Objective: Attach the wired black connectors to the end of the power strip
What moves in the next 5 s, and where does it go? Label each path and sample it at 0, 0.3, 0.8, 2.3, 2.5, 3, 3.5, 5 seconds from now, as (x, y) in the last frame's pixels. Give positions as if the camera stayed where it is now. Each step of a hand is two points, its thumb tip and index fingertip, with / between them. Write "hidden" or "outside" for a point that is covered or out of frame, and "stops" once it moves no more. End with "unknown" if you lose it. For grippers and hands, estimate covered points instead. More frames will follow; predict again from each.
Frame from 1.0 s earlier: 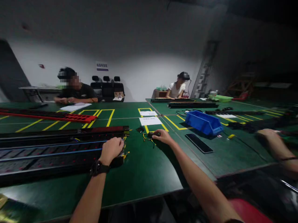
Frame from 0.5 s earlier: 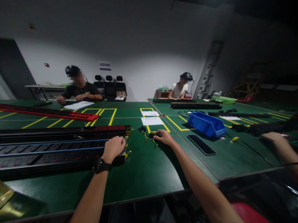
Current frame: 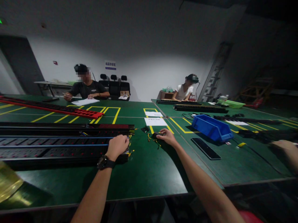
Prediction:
short black wire with yellow tip: hidden hidden hidden (130, 134) (129, 134) (133, 128) (164, 133) (162, 134)
right hand: (157, 136)/(160, 133) (156, 136)/(159, 133) (156, 136)/(156, 133) (130, 133)/(131, 134) (131, 133)/(130, 134) (135, 127)/(136, 129) (167, 132)/(167, 134) (165, 135)/(162, 135)

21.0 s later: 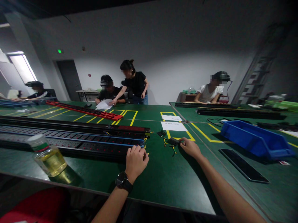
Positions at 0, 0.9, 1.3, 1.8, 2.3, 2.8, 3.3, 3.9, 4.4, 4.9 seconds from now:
short black wire with yellow tip: (179, 142) (179, 143) (179, 142) (179, 142) (180, 141) (180, 141) (181, 143) (168, 141) (150, 152) (150, 152)
left hand: (145, 154)/(145, 157) (145, 154)/(144, 157) (145, 154)/(145, 156) (145, 153)/(145, 156) (145, 154)/(145, 156) (145, 154)/(145, 156) (145, 154)/(145, 156) (145, 154)/(145, 156) (146, 155)/(145, 156) (148, 155)/(149, 151)
right hand: (181, 143)/(179, 142) (182, 143)/(179, 142) (181, 143)/(179, 142) (181, 143)/(179, 141) (181, 143)/(179, 141) (181, 143)/(179, 139) (182, 142)/(183, 144) (168, 138)/(170, 141) (152, 151)/(152, 149) (152, 152)/(149, 150)

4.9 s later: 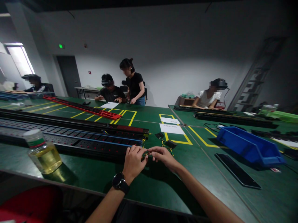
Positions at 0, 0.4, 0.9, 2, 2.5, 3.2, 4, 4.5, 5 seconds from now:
left hand: (146, 156)/(147, 152) (145, 154)/(147, 151) (140, 150)/(140, 148) (141, 150)/(140, 154) (142, 150)/(141, 154) (145, 157)/(144, 156) (143, 157)/(146, 155) (143, 157)/(145, 157) (143, 156)/(142, 157)
right hand: (151, 154)/(147, 151) (151, 153)/(147, 148) (151, 153)/(148, 150) (149, 160)/(145, 156) (149, 160)/(146, 156) (149, 160)/(145, 156) (149, 161)/(145, 156) (150, 160)/(145, 157) (149, 159)/(146, 156)

